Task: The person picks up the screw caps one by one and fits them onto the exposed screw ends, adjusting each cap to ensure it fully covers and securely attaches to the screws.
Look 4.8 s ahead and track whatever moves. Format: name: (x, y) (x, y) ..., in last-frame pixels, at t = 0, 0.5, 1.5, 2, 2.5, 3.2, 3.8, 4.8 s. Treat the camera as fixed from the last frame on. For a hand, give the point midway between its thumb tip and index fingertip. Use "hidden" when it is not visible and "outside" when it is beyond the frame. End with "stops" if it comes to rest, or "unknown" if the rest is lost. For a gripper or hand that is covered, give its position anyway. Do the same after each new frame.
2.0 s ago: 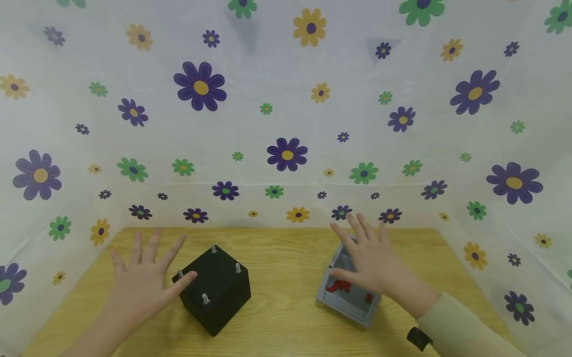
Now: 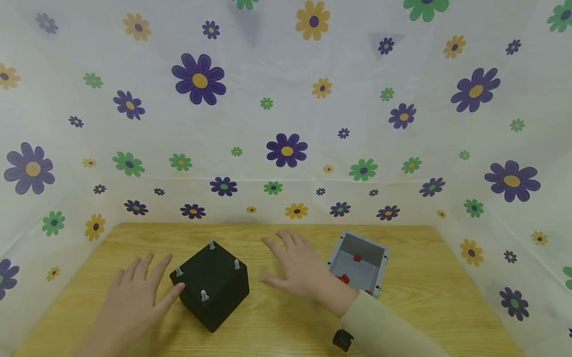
black box with four screws: (212, 284) (212, 284) (212, 283) (213, 283) (216, 278) (220, 275) (222, 273) (225, 269)
left hand: (178, 264) (180, 268) (182, 269) (183, 266) (186, 259) (192, 250) (198, 244) (204, 241)
right hand: (253, 251) (245, 257) (231, 265) (233, 267) (236, 268) (238, 271) (242, 273) (245, 276)

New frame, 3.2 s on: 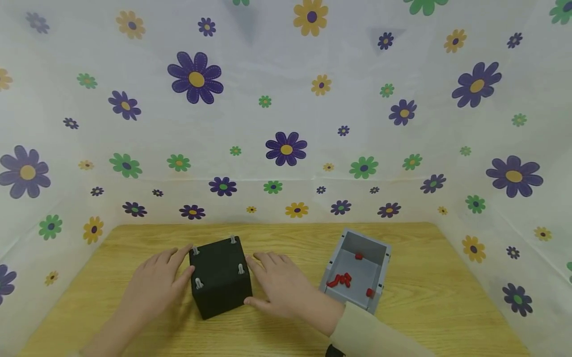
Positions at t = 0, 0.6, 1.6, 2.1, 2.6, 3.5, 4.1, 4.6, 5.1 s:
left hand: (192, 251) (198, 245) (204, 242) (203, 242) (207, 236) (236, 240) (253, 243) (267, 246) (280, 253)
right hand: (239, 271) (242, 274) (246, 277) (248, 278) (256, 270) (284, 258) (296, 253) (309, 252) (323, 252)

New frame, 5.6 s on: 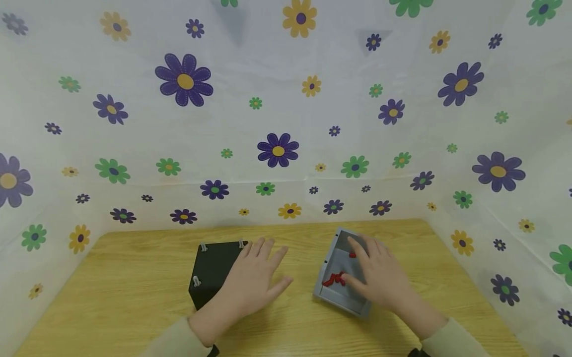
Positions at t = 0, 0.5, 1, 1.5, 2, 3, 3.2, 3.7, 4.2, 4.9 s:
left hand: (281, 257) (293, 257) (303, 259) (310, 260) (317, 258) (314, 259) (313, 258) (309, 261) (306, 264) (300, 269)
right hand: (334, 251) (345, 253) (355, 253) (363, 258) (363, 263) (358, 265) (357, 264) (355, 264) (351, 263) (344, 261)

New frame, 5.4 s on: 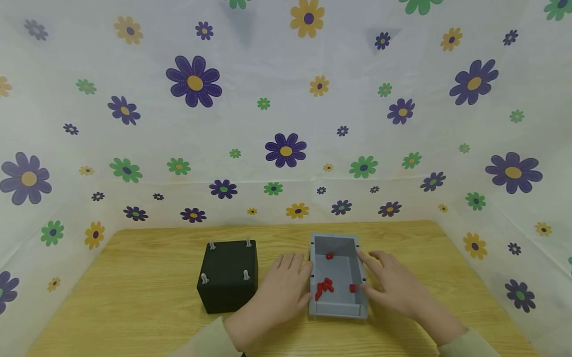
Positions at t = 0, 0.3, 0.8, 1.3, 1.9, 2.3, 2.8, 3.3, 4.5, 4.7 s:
gray plastic bin of red caps: (338, 276) (334, 275) (328, 276) (323, 276) (319, 277) stops
left hand: (301, 273) (297, 274) (291, 275) (287, 275) (284, 278) (282, 279) (282, 276) (280, 262) (236, 239) (229, 236)
right hand: (345, 261) (342, 261) (337, 260) (332, 259) stops

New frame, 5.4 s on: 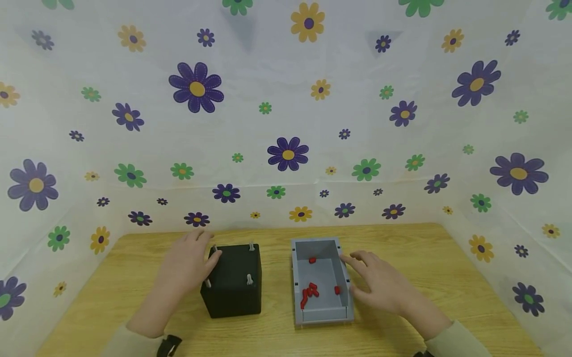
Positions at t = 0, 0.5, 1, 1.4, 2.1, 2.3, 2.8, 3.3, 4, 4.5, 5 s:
right hand: (333, 264) (333, 264) (332, 265) (332, 265) (332, 265) (331, 265) (331, 263) (322, 264) (308, 271) (301, 276) (298, 278)

